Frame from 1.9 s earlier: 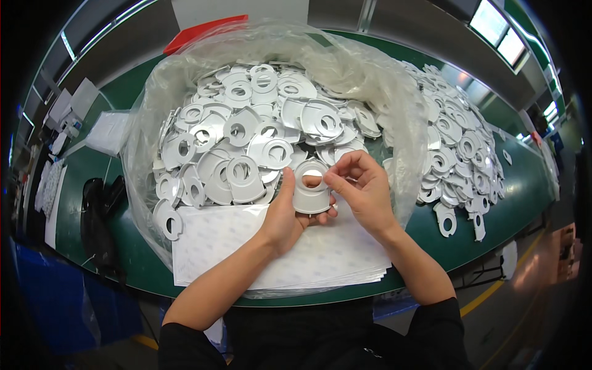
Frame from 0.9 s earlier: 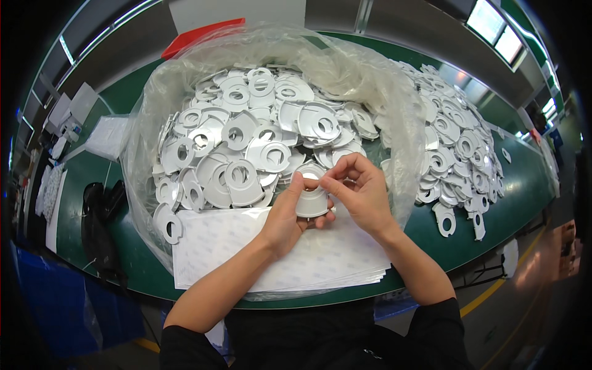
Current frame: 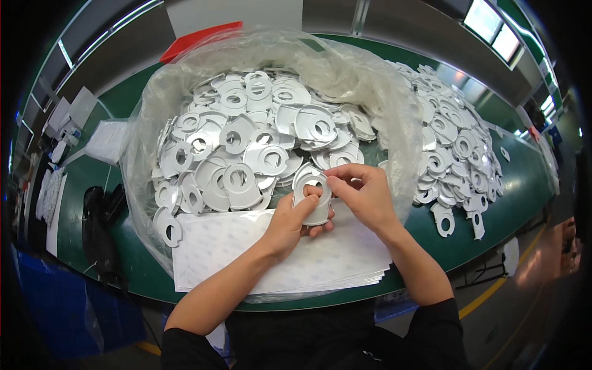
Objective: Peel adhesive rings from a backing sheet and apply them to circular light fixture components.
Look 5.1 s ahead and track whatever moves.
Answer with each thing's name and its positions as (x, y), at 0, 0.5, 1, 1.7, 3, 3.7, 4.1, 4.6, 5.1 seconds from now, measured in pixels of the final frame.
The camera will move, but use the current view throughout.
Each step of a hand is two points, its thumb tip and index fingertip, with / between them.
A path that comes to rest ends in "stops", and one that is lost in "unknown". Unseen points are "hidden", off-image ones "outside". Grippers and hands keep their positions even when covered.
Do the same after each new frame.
white plastic fixture plate: (240, 186) (240, 186) (240, 186) (244, 180) (301, 196) stops
clear adhesive ring: (312, 188) (320, 197) (320, 196) hidden hidden hidden hidden hidden hidden
left hand: (315, 194)/(324, 199) (290, 180)/(335, 207) (279, 170)/(327, 207) (263, 191)/(234, 166) (274, 171)/(314, 179) (278, 170)/(320, 185) stops
right hand: (330, 182)/(327, 177) (323, 189)/(342, 188) (335, 194)/(339, 189) (356, 182)/(352, 168) (343, 228)/(344, 225) (317, 187)/(319, 190) (317, 187)/(317, 189) (314, 191)/(317, 190) (320, 188)/(317, 178)

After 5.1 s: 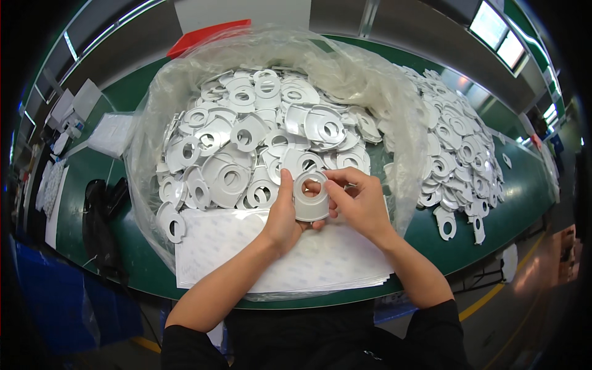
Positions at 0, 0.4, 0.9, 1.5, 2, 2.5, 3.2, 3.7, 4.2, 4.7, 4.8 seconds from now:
white plastic fixture plate: (311, 196) (317, 202) (319, 206) (319, 203) hidden hidden hidden hidden hidden hidden hidden
white plastic fixture plate: (302, 165) (302, 165) (302, 165) (302, 165) (302, 165) (296, 163) (289, 176) (289, 176) (292, 178) (307, 191) (307, 191)
clear adhesive ring: (311, 187) (317, 193) (321, 197) (322, 193) hidden hidden hidden hidden hidden hidden hidden
clear adhesive ring: hidden hidden hidden hidden hidden hidden hidden (299, 235) (291, 263) (310, 182) (310, 182)
left hand: (282, 167)/(328, 186) (290, 172)/(333, 199) (285, 168)/(331, 203) (291, 163)/(337, 192) (297, 179)/(307, 164) (292, 181)/(297, 157) (262, 162)/(292, 167) (260, 162)/(290, 168) (263, 161)/(299, 165) (273, 163)/(319, 176) (275, 163)/(321, 177)
right hand: (327, 187)/(324, 178) (330, 185)/(334, 191) (321, 205)/(345, 196) (341, 186)/(345, 186) (448, 131)/(443, 121) (308, 233)/(312, 211) (312, 238)/(315, 215) (314, 236)/(316, 222) (317, 259)/(316, 256) (332, 181)/(339, 174) (329, 182)/(337, 175)

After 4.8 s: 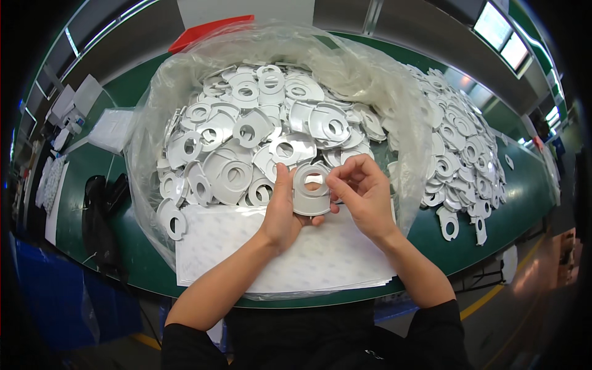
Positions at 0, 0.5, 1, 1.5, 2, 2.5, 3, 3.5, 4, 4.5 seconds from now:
white plastic fixture plate: (311, 190) (312, 191) (312, 191) (311, 192) (314, 192) (325, 199) (326, 205) (323, 206) hidden hidden
clear adhesive ring: (314, 180) (312, 181) (312, 181) (311, 181) (313, 181) (325, 189) (328, 194) (326, 196) hidden hidden
left hand: (277, 160)/(324, 175) (280, 161)/(325, 177) (280, 161)/(327, 178) (315, 186)/(318, 176) (316, 185)/(319, 171) (326, 188)/(330, 179) (299, 169)/(331, 176) (295, 163)/(332, 177) (320, 169)/(326, 162) (320, 144)/(331, 122)
right hand: (332, 180)/(340, 174) (329, 180)/(338, 176) (327, 181)/(337, 177) (333, 187)/(337, 179) (341, 179)/(340, 160) (338, 181)/(338, 178) (325, 200)/(348, 189) (336, 186)/(345, 188) (479, 140)/(469, 135) (321, 262)/(307, 238)

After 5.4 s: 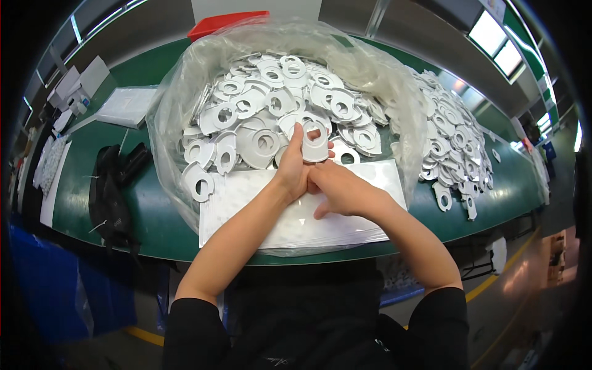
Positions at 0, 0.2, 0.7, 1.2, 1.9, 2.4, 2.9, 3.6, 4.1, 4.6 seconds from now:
white plastic fixture plate: (314, 142) (316, 143) (325, 154) (324, 156) (323, 157) (321, 157) (321, 157) (321, 157) (321, 157) (327, 161)
clear adhesive ring: hidden hidden (345, 130) (326, 146) (333, 141) (324, 147) (323, 147) (322, 148) (322, 148) (328, 154)
left hand: (295, 125)/(327, 134) (297, 127)/(326, 134) (300, 133)/(333, 145) (302, 134)/(335, 149) (322, 143)/(332, 150) (298, 135)/(333, 149) (300, 135)/(335, 150) (297, 133)/(333, 152) (292, 134)/(329, 152) (304, 138)/(337, 161)
right hand: (321, 214)/(317, 193) (320, 216)/(321, 203) (354, 137)/(352, 138) (339, 146)/(337, 149) (350, 137)/(339, 143) (339, 146)/(334, 150) (337, 150)/(335, 153) (336, 151)/(335, 154) (336, 154)/(341, 144) (343, 149)/(339, 151)

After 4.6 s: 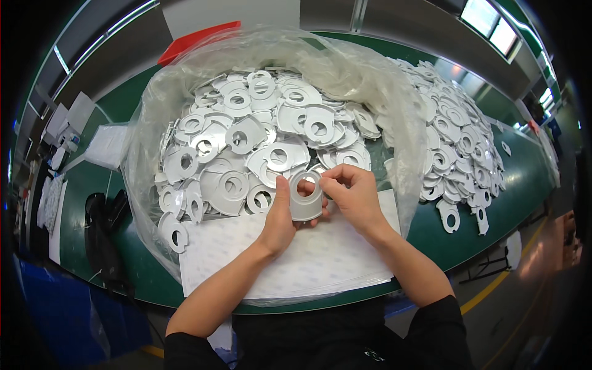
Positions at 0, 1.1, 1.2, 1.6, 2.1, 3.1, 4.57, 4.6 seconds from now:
white plastic fixture plate: (287, 155) (287, 155) (287, 155) (287, 155) (275, 152) (299, 191) stops
left hand: (275, 173)/(318, 194) (275, 165)/(321, 196) (275, 162)/(326, 186) (281, 173)/(282, 153) (282, 173)/(273, 163) (269, 164)/(291, 196) (267, 168)/(313, 186) (266, 167)/(314, 185)
right hand: (323, 180)/(320, 181) (325, 186)/(333, 189) (331, 178)/(335, 185) (445, 120)/(440, 111) (298, 270)/(291, 251) (358, 264)/(368, 258) (328, 171)/(326, 175) (325, 174)/(323, 178)

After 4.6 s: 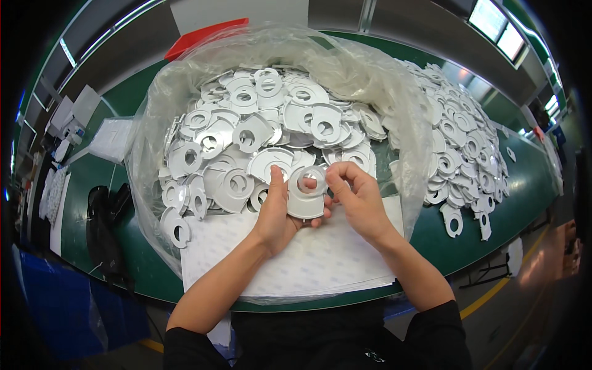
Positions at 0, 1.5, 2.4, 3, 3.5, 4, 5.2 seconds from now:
white plastic fixture plate: (306, 193) (307, 192) (315, 199) (316, 204) (314, 208) hidden hidden
white plastic fixture plate: (175, 228) (175, 228) (175, 228) (175, 228) (175, 228) hidden (276, 176)
clear adhesive ring: (312, 179) (306, 180) (314, 189) (319, 193) (319, 198) hidden hidden
left hand: (271, 165)/(319, 184) (301, 176)/(320, 184) (309, 184)/(326, 195) (281, 167)/(331, 200) (289, 166)/(325, 205) (219, 228)/(224, 186) (250, 157)/(295, 156)
right hand: (330, 174)/(328, 178) (321, 183)/(320, 186) (329, 180)/(330, 183) (322, 200)/(344, 193) (331, 186)/(343, 192) (470, 126)/(458, 119) (308, 235)/(307, 210)

